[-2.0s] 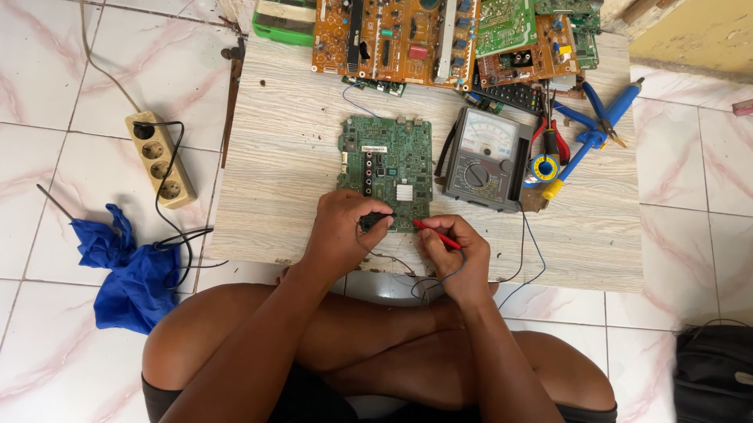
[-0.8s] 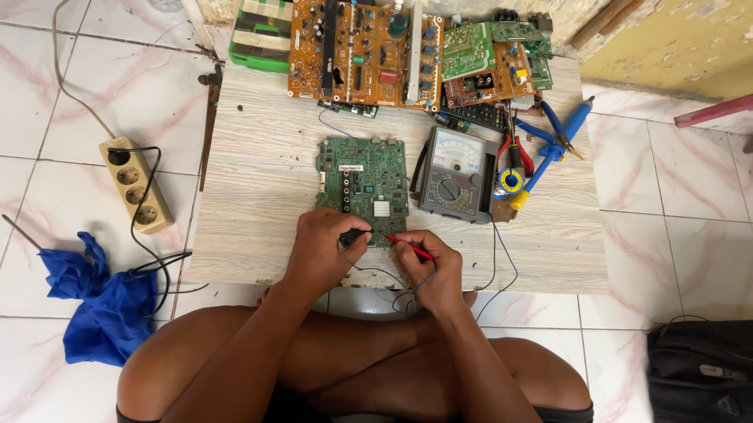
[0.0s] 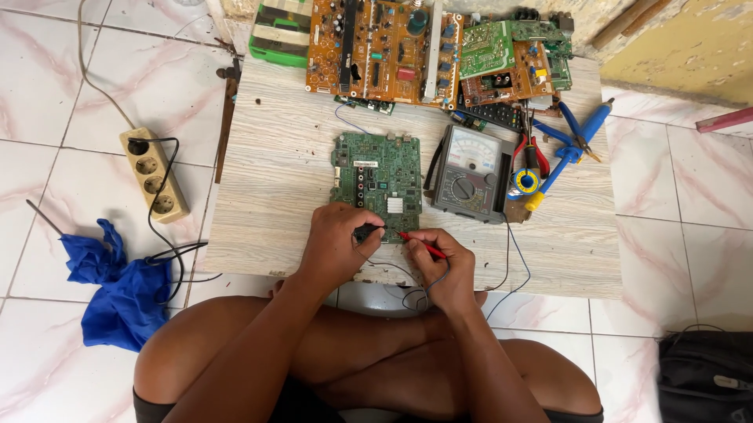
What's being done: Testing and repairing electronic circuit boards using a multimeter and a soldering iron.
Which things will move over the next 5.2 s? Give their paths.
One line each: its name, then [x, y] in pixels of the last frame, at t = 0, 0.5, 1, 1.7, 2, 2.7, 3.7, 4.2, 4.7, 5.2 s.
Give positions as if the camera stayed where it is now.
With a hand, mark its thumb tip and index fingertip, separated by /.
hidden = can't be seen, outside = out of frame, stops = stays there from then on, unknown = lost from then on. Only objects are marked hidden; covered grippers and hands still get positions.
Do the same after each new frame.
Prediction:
black multimeter probe: [364, 231] [364, 230] [365, 230] [364, 231] [365, 231] [360, 216] [366, 209] stops
left hand: [383, 229]/[382, 225] [384, 229]/[381, 227] [384, 229]/[380, 227] [384, 228]/[380, 226] [385, 227]/[381, 224] [380, 212]/[378, 211] [383, 217]/[377, 210] stops

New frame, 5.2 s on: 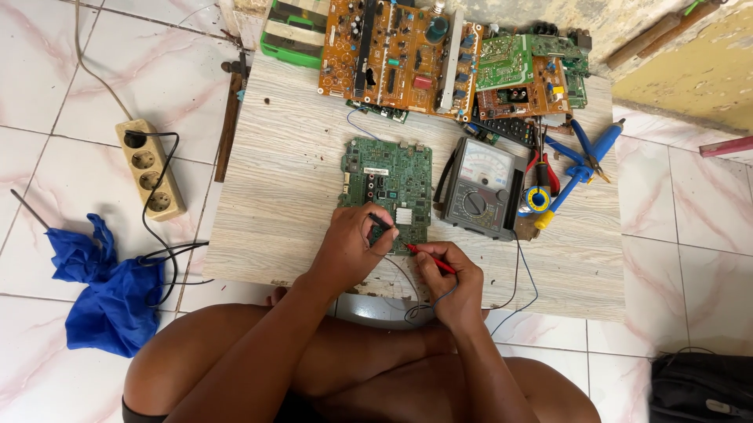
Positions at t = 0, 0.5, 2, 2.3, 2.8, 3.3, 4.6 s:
black multimeter probe: [378, 221] [378, 222] [377, 221] [378, 221] [365, 221] [350, 239] [341, 237]
red multimeter probe: [433, 260] [433, 261] [432, 260] [432, 258] [460, 249] [455, 255] [402, 265]
left hand: [396, 231]/[387, 225] [397, 230]/[388, 227] [394, 232]/[388, 225] [396, 231]/[389, 224] [389, 221]/[378, 217] [368, 239]/[362, 237] [357, 243]/[350, 237]
right hand: [421, 256]/[418, 252] [420, 257]/[417, 252] [416, 257]/[413, 252] [417, 256]/[414, 252] [446, 244]/[453, 237] [444, 248]/[447, 245] [395, 270]/[398, 257]

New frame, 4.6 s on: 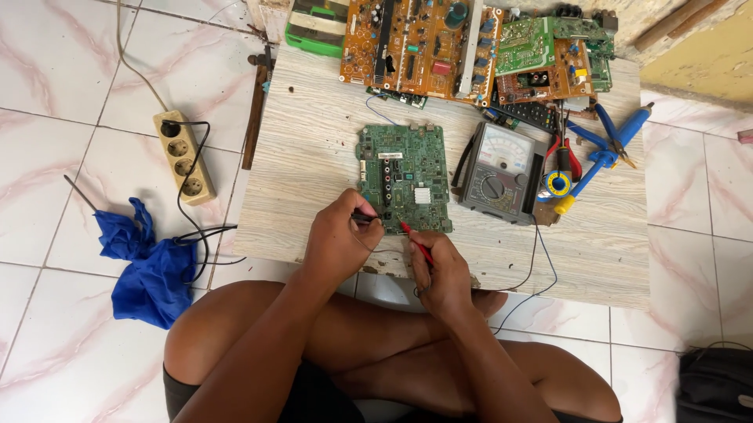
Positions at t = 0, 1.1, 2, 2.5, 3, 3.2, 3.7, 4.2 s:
black multimeter probe: [361, 217] [372, 229] [372, 227] [371, 227] [374, 225] [371, 226] [356, 218] [337, 228]
red multimeter probe: [419, 244] [448, 242] [443, 240] [444, 241] [444, 240] [441, 242] [465, 248] [458, 269]
left hand: [376, 223]/[370, 217] [379, 229]/[377, 224] [381, 228]/[377, 223] [382, 226]/[375, 221] [383, 226]/[377, 220] [379, 227]/[374, 221] [378, 226]/[367, 219] [353, 226]/[352, 213]
right hand: [412, 250]/[415, 237] [441, 240]/[440, 238] [434, 239]/[433, 237] [437, 241]/[432, 238] [437, 241]/[433, 236] [435, 243]/[431, 239] [456, 240]/[454, 231] [436, 279]/[447, 252]

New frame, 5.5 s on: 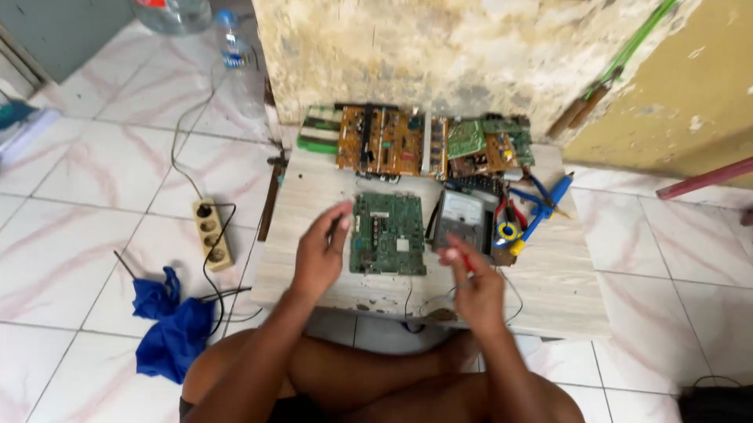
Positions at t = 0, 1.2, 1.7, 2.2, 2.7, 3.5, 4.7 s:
green circuit board with silver heatsink: [387, 234] [387, 234] [387, 234] [387, 234] [387, 234] [381, 249] [382, 250]
black multimeter probe: [332, 229] [306, 200] [293, 192] [290, 188] [339, 216] [365, 226] [381, 234]
red multimeter probe: [464, 258] [375, 313] [424, 283] [402, 295] [419, 264] [418, 259] [412, 262]
left hand: [348, 221]/[349, 205] [315, 201]/[314, 188] [311, 201]/[289, 175] [301, 194]/[287, 167] [349, 218]/[354, 203] [375, 231]/[379, 222] [384, 236]/[378, 238]
right hand: [452, 255]/[447, 238] [369, 320]/[357, 317] [417, 284]/[410, 287] [406, 292]/[392, 288] [408, 275]/[409, 253] [415, 260]/[411, 247] [405, 259]/[404, 254]

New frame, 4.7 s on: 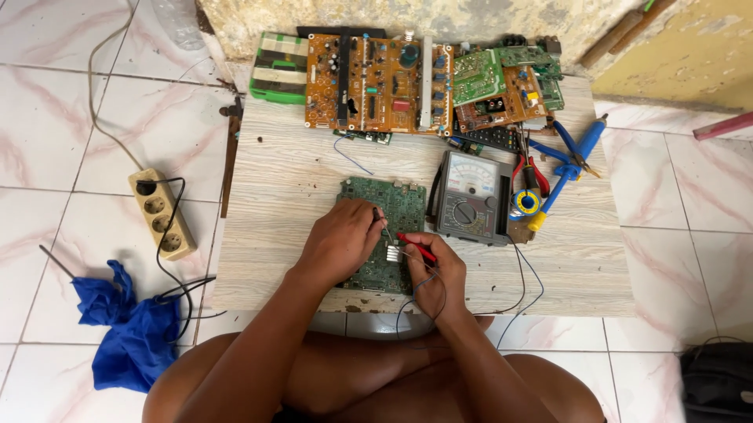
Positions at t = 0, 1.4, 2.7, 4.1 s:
left hand: [380, 220]/[373, 221] [378, 223]/[374, 216] [379, 223]/[374, 214] [406, 265]/[412, 258]
right hand: [408, 245]/[407, 238] [405, 249]/[403, 243] [406, 244]/[404, 237] [406, 262]/[409, 229]

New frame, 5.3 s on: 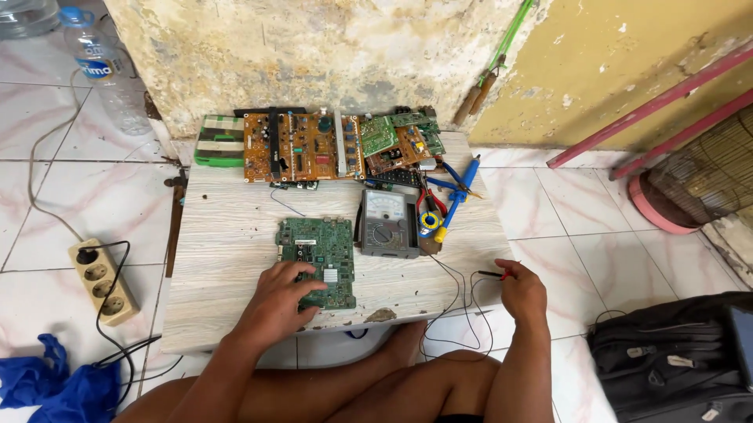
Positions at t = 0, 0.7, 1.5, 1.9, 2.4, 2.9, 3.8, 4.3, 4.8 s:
black multimeter probe: [489, 274] [461, 281] stops
red multimeter probe: [506, 274] [482, 295] stops
teal soldering iron: [174, 195] [174, 195] [174, 195] [182, 204] [170, 195] [162, 176] [515, 226] hidden hidden
left hand: [315, 309]/[324, 289] [309, 304]/[315, 285] [96, 227]/[100, 227] [187, 223]/[177, 226] [182, 212]/[172, 219] [174, 213]/[174, 216] [195, 303]/[203, 273] outside outside
right hand: [510, 282]/[498, 265] [428, 242]/[425, 218] [443, 235]/[448, 217] [442, 238]/[442, 226] [432, 226]/[437, 217] [346, 256]/[346, 234] [515, 245]/[515, 226] unknown

